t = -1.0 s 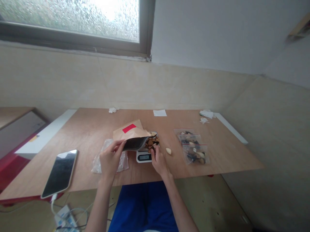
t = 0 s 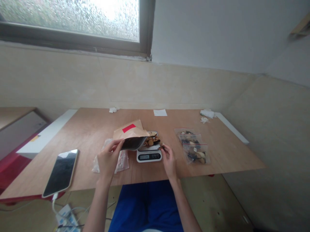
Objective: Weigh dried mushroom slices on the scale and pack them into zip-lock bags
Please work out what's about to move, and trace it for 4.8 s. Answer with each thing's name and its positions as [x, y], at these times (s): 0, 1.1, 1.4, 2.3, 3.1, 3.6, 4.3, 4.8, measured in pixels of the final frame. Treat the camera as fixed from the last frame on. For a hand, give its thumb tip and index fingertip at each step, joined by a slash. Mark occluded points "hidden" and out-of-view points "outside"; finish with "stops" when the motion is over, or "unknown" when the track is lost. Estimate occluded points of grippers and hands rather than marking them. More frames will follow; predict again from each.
brown paper pouch with red label: [131, 135] [127, 124] [125, 120] stops
dark curled mushroom slice: hidden [157, 140] [157, 140] [157, 140] [157, 140] [156, 136] [165, 135] [167, 138]
left hand: [122, 142]/[123, 142] [112, 120]/[108, 117] [113, 118]/[101, 114] [120, 154]/[119, 155] [116, 154]/[113, 156] stops
right hand: [163, 150]/[162, 146] [162, 150]/[159, 145] [172, 152]/[169, 147] [162, 156]/[158, 152] [163, 145]/[160, 140] [157, 138]/[157, 136] [168, 136]/[167, 137] [163, 146]/[161, 144]

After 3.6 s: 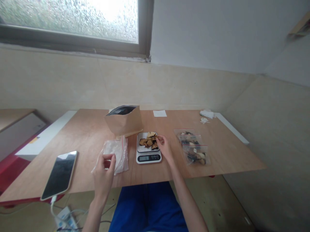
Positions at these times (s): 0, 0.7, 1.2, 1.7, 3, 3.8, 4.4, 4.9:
pale oval mushroom slice: [169, 151] [169, 151] hidden hidden [170, 152] [171, 153] [138, 149] [139, 148]
small pale mushroom slice: [163, 147] [163, 147] [163, 147] [162, 138] [156, 139] stops
dark curled mushroom slice: [156, 137] [165, 136] [167, 139] stops
right hand: [157, 138]/[157, 137] [167, 137]/[167, 137] [163, 147]/[161, 144] [161, 139]/[161, 136] [169, 153]/[167, 149] [170, 152]/[168, 148] [143, 151]/[135, 151] [146, 156]/[140, 156]

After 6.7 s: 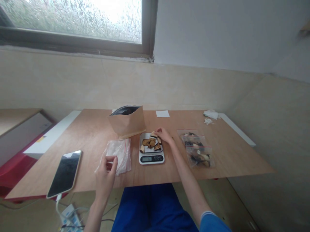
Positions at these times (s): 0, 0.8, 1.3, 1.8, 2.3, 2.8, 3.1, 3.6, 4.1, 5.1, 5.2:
dark curled mushroom slice: [170, 140] [170, 140] [169, 140] [157, 133] [154, 135] stops
pale wedge-shaped mushroom slice: [154, 135] [169, 149] stops
flat tan mushroom slice: hidden hidden hidden hidden [152, 144] [152, 144] [151, 144] [151, 145] [168, 137] [173, 139] [173, 139]
right hand: [154, 131]/[156, 132] [171, 147]/[171, 145] [170, 141]/[166, 139] [159, 133]/[155, 133] [164, 136]/[160, 136] [158, 141]/[155, 140] [150, 146]/[148, 142] [151, 148]/[148, 148] [168, 138]/[166, 138] [163, 145]/[161, 142] [164, 145]/[162, 142]

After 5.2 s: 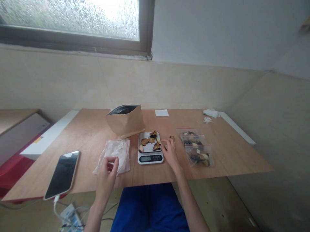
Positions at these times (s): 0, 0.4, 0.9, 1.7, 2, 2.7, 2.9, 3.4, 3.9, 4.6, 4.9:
pale wedge-shaped mushroom slice: [169, 149] [169, 149] [169, 149] [169, 149] [167, 149] [149, 143] [147, 144] stops
brown dark-edged mushroom slice: [151, 140] [151, 140] [151, 140] [172, 139] stops
right hand: [163, 145]/[161, 142] [158, 142]/[157, 138] [151, 141]/[152, 138] [175, 142]/[176, 138] [168, 152]/[166, 148] [151, 143]/[148, 143] [149, 144]/[147, 144] [164, 147]/[161, 145] [174, 151]/[170, 151] [146, 148]/[147, 141] [146, 149]/[147, 142]

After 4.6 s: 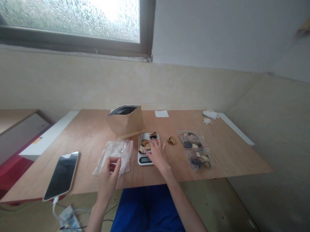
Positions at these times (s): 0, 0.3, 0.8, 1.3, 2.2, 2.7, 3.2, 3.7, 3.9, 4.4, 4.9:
brown paper pouch with red label: [126, 122] [126, 122] [126, 122] [126, 122] [126, 122] [126, 122] [126, 122] [126, 122] [129, 123] [133, 135] [132, 135]
brown dark-edged mushroom slice: [171, 140] [171, 140] [169, 141] [172, 139] [152, 140] [162, 139] [165, 139] [170, 146] stops
left hand: [121, 160]/[119, 161] [121, 159]/[119, 161] [118, 161]/[116, 162] [119, 161]/[117, 163] [118, 161]/[116, 163] [116, 160]/[115, 161] [125, 159]/[123, 153] [114, 107]/[111, 105] [117, 114]/[118, 116] [127, 146]/[127, 145] [128, 149]/[129, 148]
right hand: [146, 148]/[147, 142] [146, 150]/[147, 143] [169, 141]/[168, 138] [169, 139]/[169, 137] [149, 141]/[149, 141] [160, 135]/[158, 139] [162, 136]/[160, 137] [167, 144]/[165, 145] [168, 143]/[166, 143] [135, 152]/[128, 150] [122, 138]/[121, 134]

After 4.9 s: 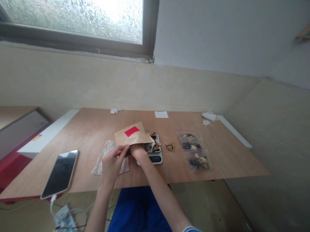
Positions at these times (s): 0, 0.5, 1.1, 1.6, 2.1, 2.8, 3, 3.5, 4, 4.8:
brown paper pouch with red label: [132, 135] [132, 135] [127, 121] [126, 118] stops
dark curled mushroom slice: [154, 135] [154, 135] [154, 135] [154, 135] [153, 137] [167, 135] stops
brown dark-edged mushroom slice: [169, 147] [169, 147] [169, 147] [169, 147] [169, 147] [169, 147] [170, 145] [163, 133] [152, 136] [152, 136]
black-capped mushroom slice: hidden hidden [171, 141] [157, 144] [144, 146] [140, 145] [140, 145] [133, 147] [130, 149] [137, 137]
left hand: [129, 148]/[129, 148] [127, 146]/[127, 145] [109, 121]/[101, 117] [154, 145]/[154, 141] [143, 146]/[142, 145] [138, 147]/[137, 145] [138, 147]/[137, 145] [132, 149]/[131, 147] [129, 150]/[128, 148] [137, 137]/[136, 136]
right hand: [122, 138]/[121, 133] [133, 148]/[131, 149] [171, 143]/[173, 147] [158, 147]/[157, 147] [155, 138]/[153, 134] [168, 138]/[165, 134] [169, 146]/[167, 143] [162, 135]/[158, 133] [161, 138]/[156, 137] [174, 155]/[169, 155]

